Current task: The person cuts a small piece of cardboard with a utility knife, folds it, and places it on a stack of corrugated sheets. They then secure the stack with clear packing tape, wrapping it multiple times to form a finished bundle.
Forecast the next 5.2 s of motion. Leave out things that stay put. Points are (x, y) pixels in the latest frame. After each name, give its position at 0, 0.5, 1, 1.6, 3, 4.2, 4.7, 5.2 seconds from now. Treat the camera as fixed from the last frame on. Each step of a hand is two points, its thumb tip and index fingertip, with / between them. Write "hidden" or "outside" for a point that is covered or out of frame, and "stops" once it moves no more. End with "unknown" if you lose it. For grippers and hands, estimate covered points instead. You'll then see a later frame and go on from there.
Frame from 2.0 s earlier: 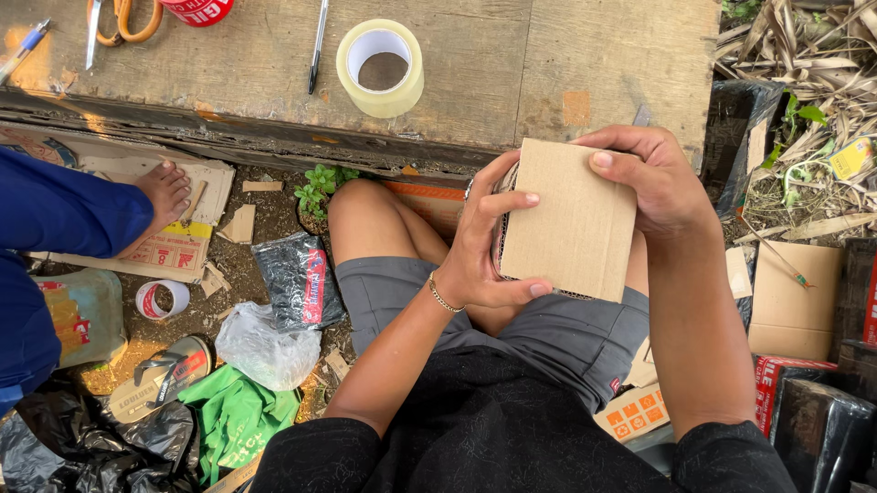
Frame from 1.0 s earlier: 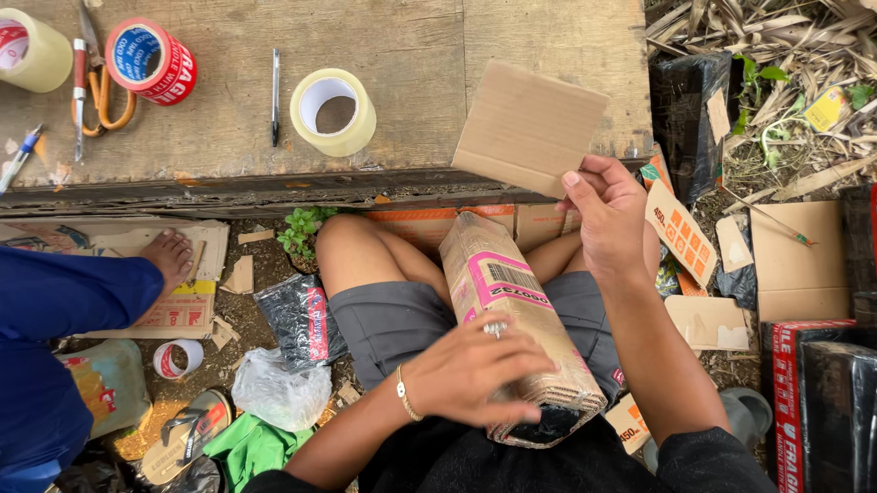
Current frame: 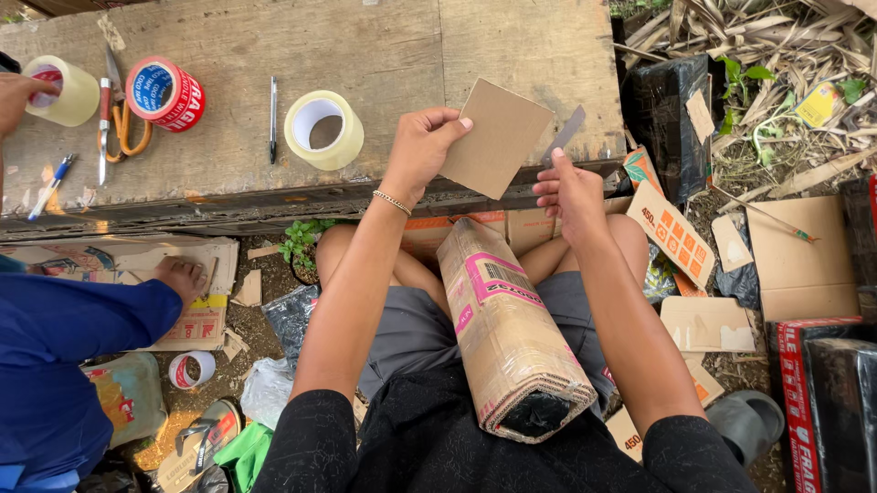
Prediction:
small square cardboard piece: (496, 138) (511, 138) (564, 119) (562, 122) (568, 122) (571, 128) stops
utility knife blade: (560, 140) (566, 146) (637, 149) (601, 89) (598, 97) (594, 109) (603, 101) (581, 147)
left hand: (465, 123)/(470, 125) (486, 122)/(486, 115) (556, 103)/(559, 103) (548, 113)/(552, 110) (557, 114)/(553, 114) (535, 138)/(548, 127) (542, 132)/(552, 124) (541, 127)/(549, 126)
right hand: (559, 150)/(544, 177) (554, 160)/(542, 177) (607, 167)/(599, 177) (586, 117)/(595, 135) (586, 133)/(596, 147) (586, 142)/(595, 162) (586, 134)/(594, 150) (569, 168)/(579, 177)

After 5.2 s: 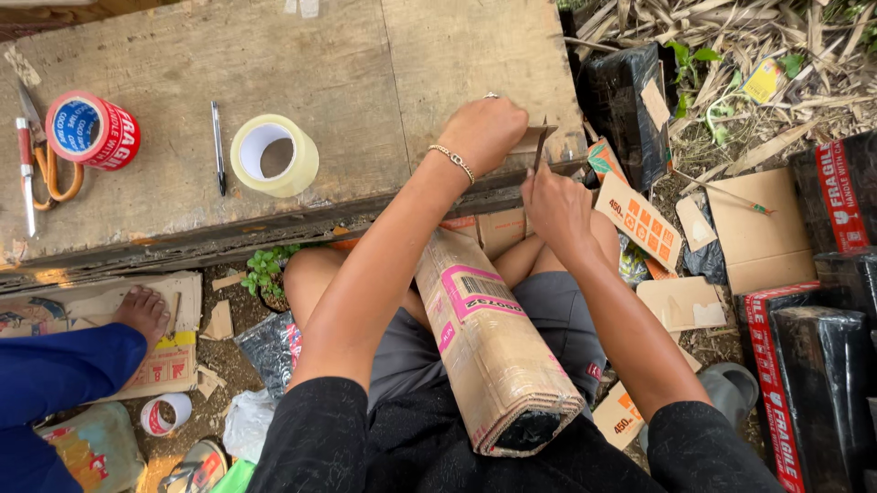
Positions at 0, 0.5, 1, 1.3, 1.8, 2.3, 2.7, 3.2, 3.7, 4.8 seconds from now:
utility knife blade: (539, 151) (553, 133) (542, 102) (541, 114) (538, 158) (547, 132) (542, 112) (538, 166) (541, 174) (534, 147)
right hand: (529, 174)/(540, 182) (546, 165)/(559, 182) (535, 137)/(546, 154) (533, 149)/(546, 163) (532, 185)/(545, 204) (546, 166)/(557, 186) (534, 147)/(545, 164) (532, 190)/(544, 207) (542, 199)/(557, 219) (535, 173)/(547, 194)

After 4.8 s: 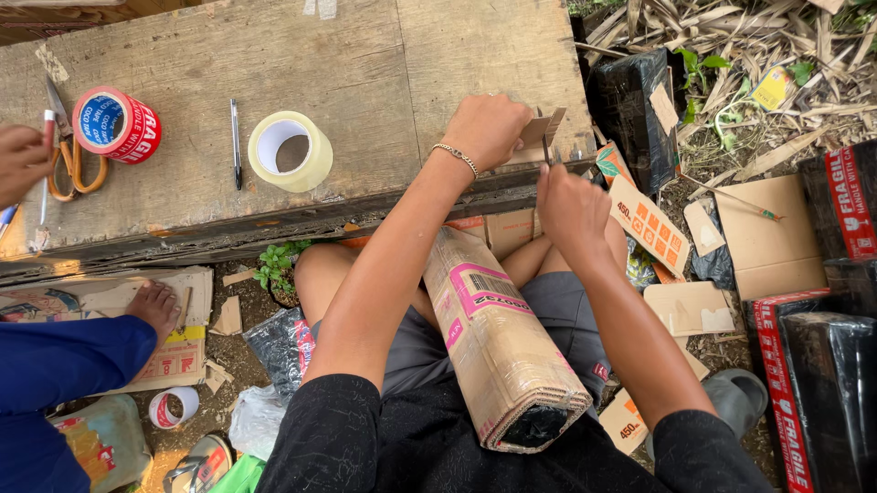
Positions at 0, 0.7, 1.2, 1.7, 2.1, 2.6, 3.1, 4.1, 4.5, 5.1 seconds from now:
utility knife blade: (544, 144) (546, 139) (546, 168) (539, 135) (544, 164) (539, 150) (541, 148) (540, 173) (535, 138) (539, 165)
right hand: (544, 170)/(555, 191) (541, 165)/(551, 187) (545, 191)/(556, 212) (538, 153)/(551, 176) (542, 185)/(555, 208) (538, 160)/(549, 183) (540, 166)/(550, 185) (535, 194)/(543, 216) (535, 159)/(546, 179) (536, 182)/(549, 203)

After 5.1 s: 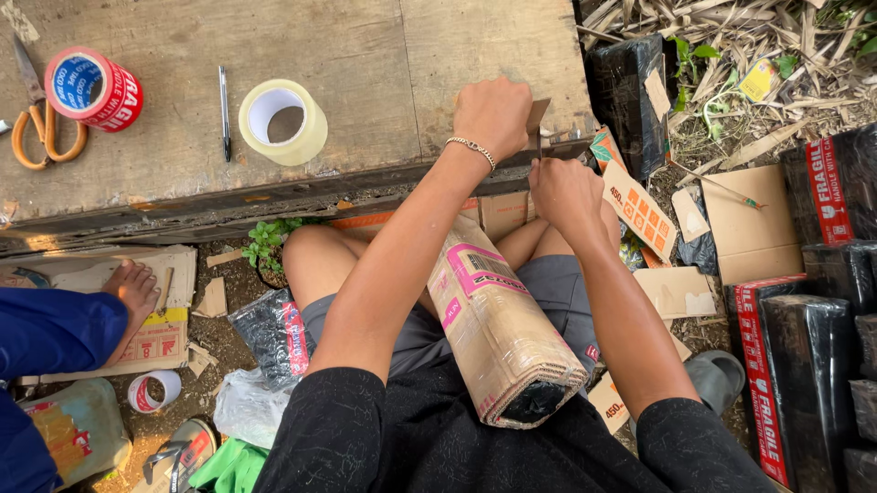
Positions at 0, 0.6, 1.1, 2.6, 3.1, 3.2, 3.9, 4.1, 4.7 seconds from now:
small square cardboard piece: (534, 118) (535, 121) (514, 162) (543, 150) (563, 148) (567, 146) (517, 151) (506, 168) (498, 187)
utility knife blade: (539, 145) (545, 172) (551, 151) (554, 150) (567, 148) (566, 149) (660, 176) (642, 167) (632, 178)
left hand: (509, 127)/(510, 117) (515, 126)/(512, 119) (513, 160)/(505, 137) (534, 158)/(527, 140) (549, 154)/(544, 140) (552, 155)/(545, 141) (537, 147)/(518, 101) (534, 164)/(510, 122) (522, 177)/(498, 134)
right hand: (536, 162)/(548, 183) (539, 193)/(541, 219) (541, 180)/(553, 202) (543, 182)/(556, 198) (553, 178)/(563, 198) (550, 179)/(558, 194) (621, 183)/(590, 190) (595, 182)/(565, 185) (595, 175)/(576, 171)

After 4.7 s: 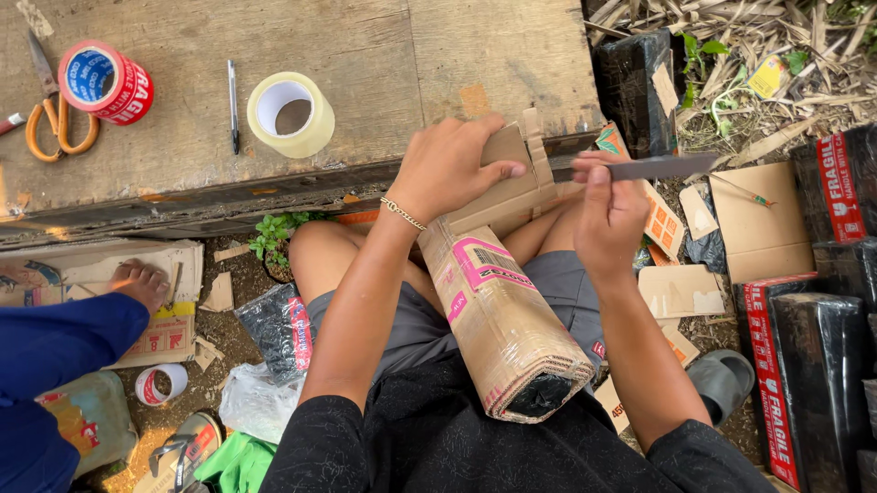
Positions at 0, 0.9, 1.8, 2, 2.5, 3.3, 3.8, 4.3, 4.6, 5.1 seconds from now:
small square cardboard piece: (502, 178) (531, 166) (490, 115) (486, 147) (503, 177) (428, 158) (513, 189) (536, 164) (523, 165) (594, 172)
long cardboard-wrapped parcel: (503, 316) (503, 316) (503, 316) (503, 316) (503, 316) (503, 316) (503, 316) (508, 308) (507, 303) (498, 265)
utility knife blade: (639, 168) (540, 179) (526, 211) (576, 193) (605, 165) (547, 100) (563, 119) stops
left hand: (527, 167)/(502, 125) (542, 169)/(515, 154) (506, 106)/(469, 90) (512, 121)/(474, 106) (526, 156)/(493, 137) (380, 113)/(391, 110) (474, 160)/(475, 153) (460, 373)/(520, 311) (503, 422)/(580, 372) (498, 353)/(487, 236)
right hand: (601, 165)/(581, 162) (534, 200)/(546, 213) (523, 244)/(531, 255) (549, 211)/(544, 227) (574, 143)/(559, 131) (562, 111)/(566, 144) (573, 153)/(550, 153) (570, 157)/(554, 151) (552, 164)/(559, 137) (631, 167)/(642, 125)

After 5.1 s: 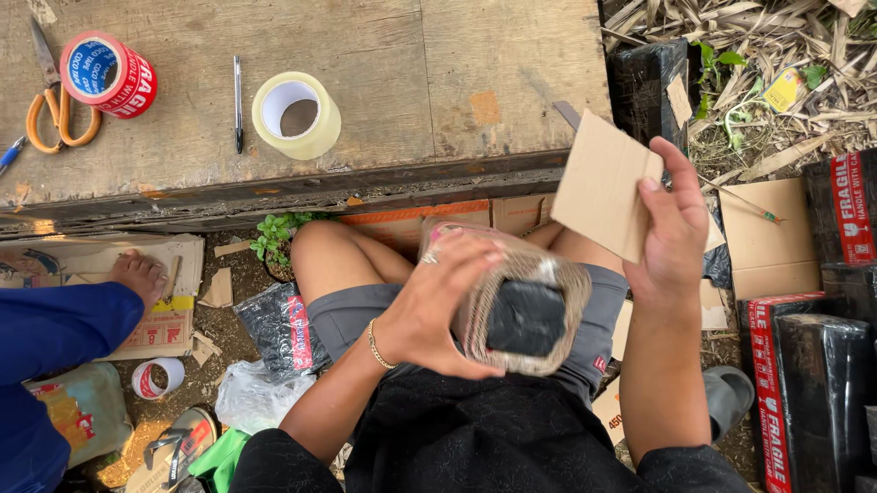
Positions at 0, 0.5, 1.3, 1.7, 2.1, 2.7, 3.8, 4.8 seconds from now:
small square cardboard piece: (606, 186) (524, 250) (492, 281) (484, 269) (474, 241) (468, 227) (475, 245) (468, 251)
long cardboard-wrapped parcel: (510, 294) (420, 261) (424, 229) (406, 230) (384, 231) (428, 243) (414, 253) (413, 273)
left hand: (499, 368)/(495, 252) (487, 331)/(416, 210) (487, 328)/(441, 250) (481, 332)/(431, 245) (482, 309)/(419, 216) (442, 297)/(417, 202) (465, 308)/(430, 217) (472, 307)/(405, 206)
right hand: (645, 184)/(658, 141) (552, 230)/(563, 170) (484, 347)/(472, 291) (484, 333)/(474, 277) (533, 263)/(528, 187) (544, 262)/(506, 198) (486, 325)/(480, 225) (482, 314)/(436, 226)

